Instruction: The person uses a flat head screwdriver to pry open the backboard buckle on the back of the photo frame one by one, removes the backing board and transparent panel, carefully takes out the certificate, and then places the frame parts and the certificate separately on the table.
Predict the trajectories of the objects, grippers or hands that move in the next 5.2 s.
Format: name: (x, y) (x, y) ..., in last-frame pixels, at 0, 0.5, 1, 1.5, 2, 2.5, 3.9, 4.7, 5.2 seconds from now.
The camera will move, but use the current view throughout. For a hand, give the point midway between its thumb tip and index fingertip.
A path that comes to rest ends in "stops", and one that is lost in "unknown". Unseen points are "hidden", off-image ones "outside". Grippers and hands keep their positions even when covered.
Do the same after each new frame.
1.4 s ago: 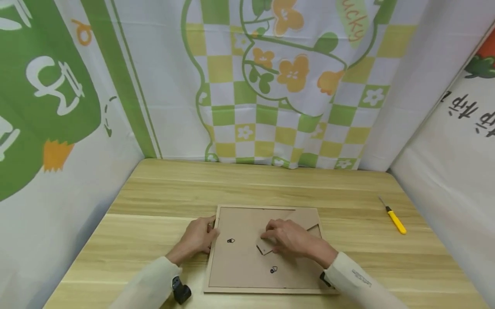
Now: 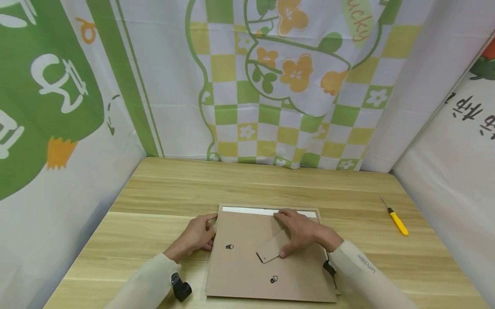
brown backing board with stand: (270, 256) (271, 257) (283, 262) (327, 237) (362, 229) (365, 233) stops
pink-bordered certificate: (259, 211) (259, 211) (259, 211) (259, 211) (259, 211) (259, 211) (259, 211) (272, 245) (272, 244)
right hand: (268, 231) (273, 226) (293, 233) (340, 223) (379, 230) (385, 238) (324, 230) (298, 256) (301, 245)

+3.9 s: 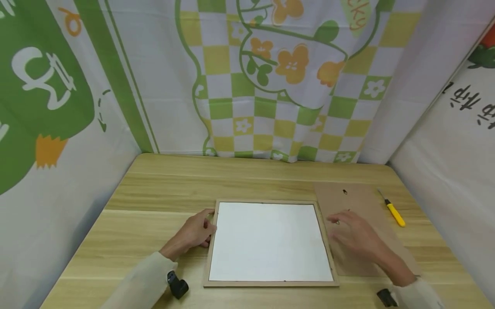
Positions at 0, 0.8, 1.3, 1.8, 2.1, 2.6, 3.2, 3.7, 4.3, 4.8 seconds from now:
wooden photo frame: (268, 243) (269, 242) (269, 242) (269, 242) (269, 242) (269, 242) (269, 243) (267, 247) (264, 256) (262, 257)
pink-bordered certificate: (268, 241) (268, 240) (268, 239) (268, 237) (271, 237) (277, 224) (276, 240) (280, 221) (270, 187) (269, 187)
left hand: (210, 217) (210, 217) (210, 217) (210, 217) (209, 218) (210, 218) (210, 217) (207, 222) (203, 234) (201, 234)
right hand: (320, 224) (296, 250) (298, 239) (299, 235) (306, 236) (308, 225) (305, 219) (306, 200) (297, 175) (295, 183)

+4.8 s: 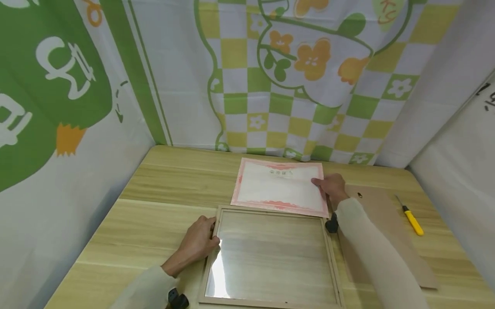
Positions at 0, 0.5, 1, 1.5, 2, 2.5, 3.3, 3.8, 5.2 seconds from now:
transparent panel: (271, 256) (271, 256) (271, 256) (271, 256) (271, 256) (275, 260) (275, 261) (277, 260) (288, 258)
left hand: (211, 229) (210, 227) (211, 231) (211, 232) (211, 229) (212, 229) (235, 216) (280, 216) (288, 210)
right hand: (308, 183) (309, 180) (309, 178) (304, 183) (304, 216) stops

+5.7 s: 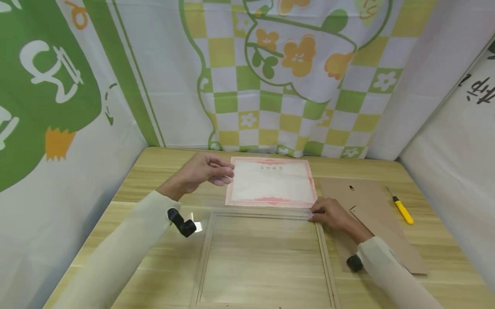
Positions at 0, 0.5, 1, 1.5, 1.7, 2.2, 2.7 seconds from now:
transparent panel: (238, 221) (188, 202) (171, 215) (165, 230) (164, 231) (162, 233) hidden
left hand: (225, 171) (162, 172) (143, 187) (148, 194) (145, 197) (143, 197) unknown

